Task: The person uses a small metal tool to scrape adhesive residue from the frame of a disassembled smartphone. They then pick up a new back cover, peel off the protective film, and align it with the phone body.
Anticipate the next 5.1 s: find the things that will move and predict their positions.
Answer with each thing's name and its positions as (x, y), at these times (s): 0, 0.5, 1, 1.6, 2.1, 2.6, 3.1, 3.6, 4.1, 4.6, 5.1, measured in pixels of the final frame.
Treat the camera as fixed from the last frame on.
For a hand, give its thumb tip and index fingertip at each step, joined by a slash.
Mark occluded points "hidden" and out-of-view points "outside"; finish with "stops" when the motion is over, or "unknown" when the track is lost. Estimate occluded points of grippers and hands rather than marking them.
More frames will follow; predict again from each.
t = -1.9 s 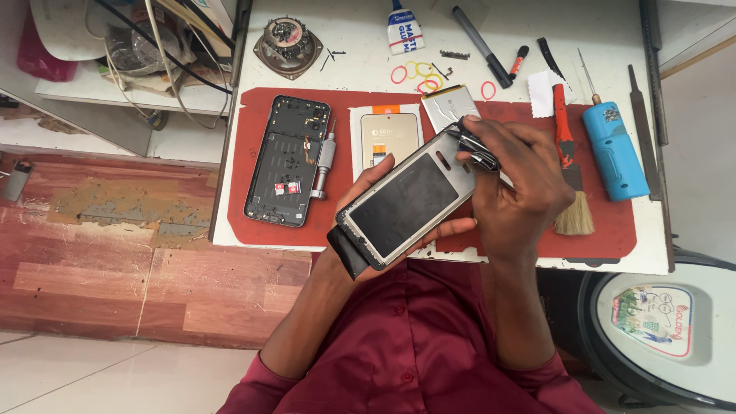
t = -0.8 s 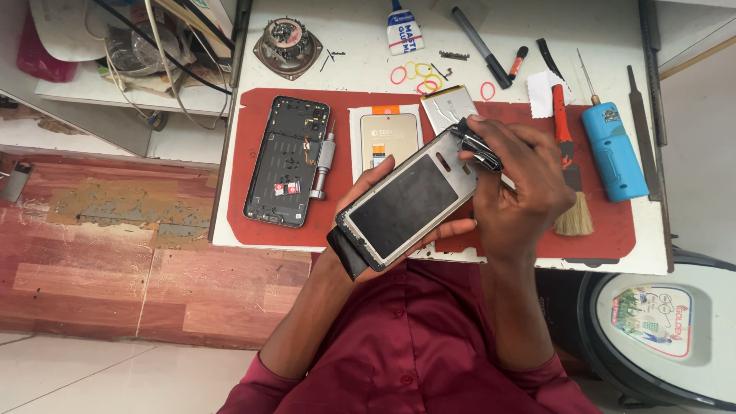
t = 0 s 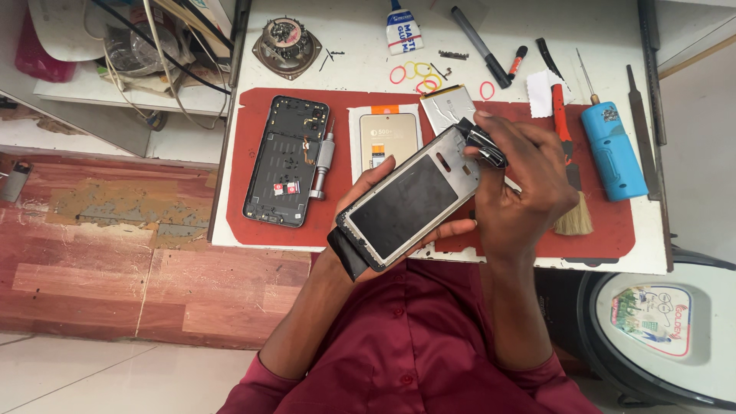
black glue tube with metal tip: (484, 145) (485, 145) (480, 147) (484, 145) (486, 146) (488, 146) (490, 145) (508, 149) (494, 149) (487, 147) (482, 151)
right hand: (475, 144)/(483, 116) (479, 144)/(484, 116) (476, 146)/(482, 116) (488, 146)/(486, 117) (485, 145)/(490, 115) (493, 149)/(492, 115) (498, 152)/(495, 115) (489, 141)/(511, 117) (475, 146)/(499, 119) (470, 148)/(493, 120) (483, 154)/(490, 122)

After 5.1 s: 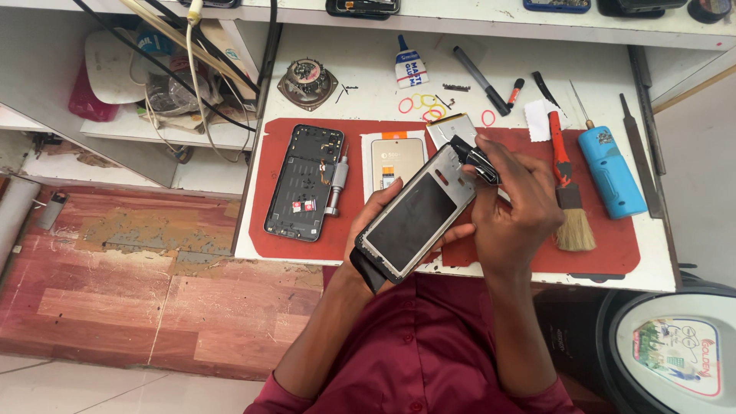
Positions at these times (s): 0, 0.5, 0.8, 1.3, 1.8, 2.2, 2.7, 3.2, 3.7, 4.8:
silver and black phone frame: (417, 212) (418, 213) (418, 215) (419, 216) (419, 216) (417, 212) (415, 233) (411, 228) (416, 232) (421, 238)
black glue tube with metal tip: (481, 164) (478, 166) (478, 170) (478, 175) (478, 175) (493, 175) (516, 213) (427, 213) (414, 218) (420, 221)
left hand: (393, 178)/(451, 180) (391, 180)/(448, 183) (392, 180)/(450, 184) (394, 182)/(450, 188) (394, 183)/(450, 188) (392, 192)/(440, 173) (393, 253)/(397, 137) (328, 203)/(408, 137) (336, 199)/(419, 145) (342, 201)/(427, 149)
right hand: (482, 168)/(486, 138) (481, 171)/(482, 143) (479, 170)/(482, 144) (495, 183)/(482, 149) (490, 178)/(481, 149) (492, 171)/(496, 152) (497, 219)/(503, 184) (403, 215)/(420, 183) (395, 223)/(413, 190) (400, 226)/(418, 194)

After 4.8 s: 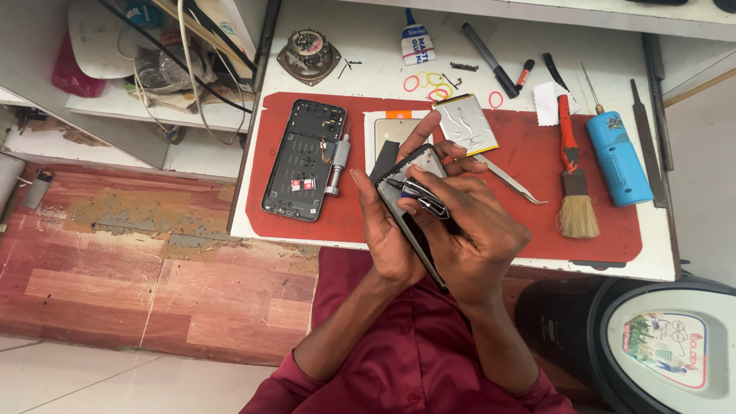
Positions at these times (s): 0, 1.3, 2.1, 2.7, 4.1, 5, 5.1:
black glue tube with metal tip: (423, 198) (424, 196) (428, 194) (437, 188) (447, 185) (456, 176) (453, 178)
right hand: (402, 203)/(422, 169) (404, 203)/(423, 169) (409, 198)/(430, 164) (416, 190)/(439, 159) (425, 183)/(450, 154) (435, 175)/(459, 148) (434, 176)/(459, 149)

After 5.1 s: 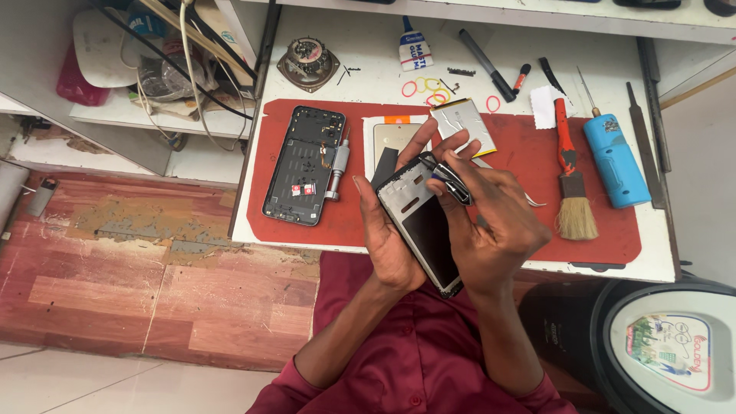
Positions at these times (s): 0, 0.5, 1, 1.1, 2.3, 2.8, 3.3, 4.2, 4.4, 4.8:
silver and black phone frame: (427, 223) (427, 223) (427, 224) (427, 224) (428, 225) (428, 224) (429, 225) (407, 231) (408, 230) (400, 228)
black glue tube with metal tip: (450, 182) (452, 182) (444, 189) (444, 188) (452, 185) (455, 183) (458, 183) (504, 190) (503, 178) (463, 180)
left hand: (346, 179)/(431, 122) (347, 180)/(430, 124) (347, 179)/(432, 124) (347, 180)/(431, 125) (348, 181)/(431, 126) (347, 182)/(430, 125) (346, 183)/(430, 125) (301, 212)/(357, 131) (296, 221)/(348, 138) (290, 227)/(339, 143)
right hand: (432, 180)/(456, 153) (432, 179)/(457, 153) (427, 184)/(451, 159) (425, 186)/(450, 159) (433, 182)/(459, 157) (436, 181)/(461, 156) (439, 181)/(466, 156) (521, 198)/(499, 169) (525, 181)/(493, 160) (493, 173)/(450, 160)

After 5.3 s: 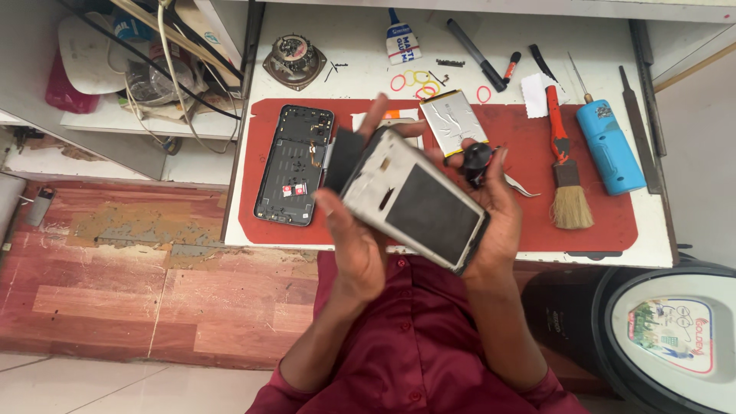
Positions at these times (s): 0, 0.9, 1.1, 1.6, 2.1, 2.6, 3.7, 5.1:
silver and black phone frame: (412, 202) (448, 280) (439, 280) (444, 264) (415, 221) (392, 190) (411, 193) (415, 199)
black glue tube with metal tip: (477, 162) (495, 158) (499, 148) (516, 125) (588, 104) (573, 156) (403, 239) (401, 239)
left hand: (313, 198)/(373, 117) (404, 278)/(458, 225) (422, 279)/(470, 230) (427, 214)/(483, 218) (385, 180)/(450, 170) (356, 169)/(419, 150) (388, 187)/(417, 152) (396, 175)/(432, 136)
right hand: (512, 157)/(469, 143) (532, 141)/(489, 146) (532, 138)/(490, 140) (535, 117)/(503, 116) (604, 113)/(573, 99) (579, 170)/(565, 129) (409, 233)/(386, 206) (387, 233)/(386, 207)

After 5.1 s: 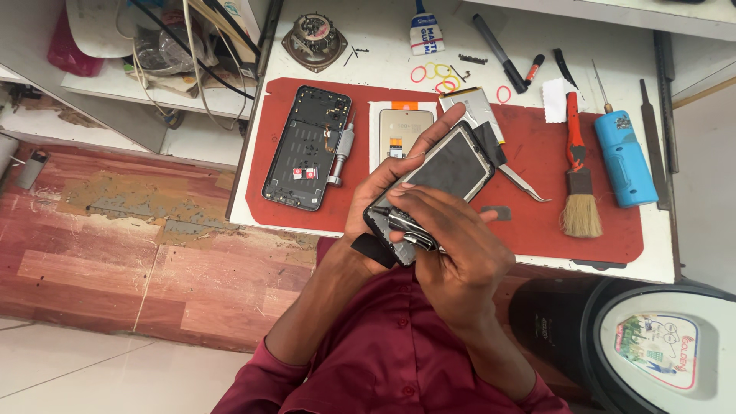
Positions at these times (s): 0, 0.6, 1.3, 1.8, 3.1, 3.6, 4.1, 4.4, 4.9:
black glue tube with metal tip: (412, 229) (413, 227) (423, 220) (423, 222) (436, 210) (439, 210) (440, 211) (445, 210) (449, 205)
left hand: (412, 163)/(453, 127) (413, 153)/(457, 114) (415, 148)/(461, 116) (413, 148)/(461, 120) stops
right hand: (397, 223)/(400, 195) (399, 218)/(402, 191) (412, 215)/(414, 186) (420, 220)/(414, 187) (428, 204)/(427, 177) (433, 204)/(432, 175) (429, 204)/(433, 178) (436, 204)/(438, 177) (437, 198)/(444, 171)

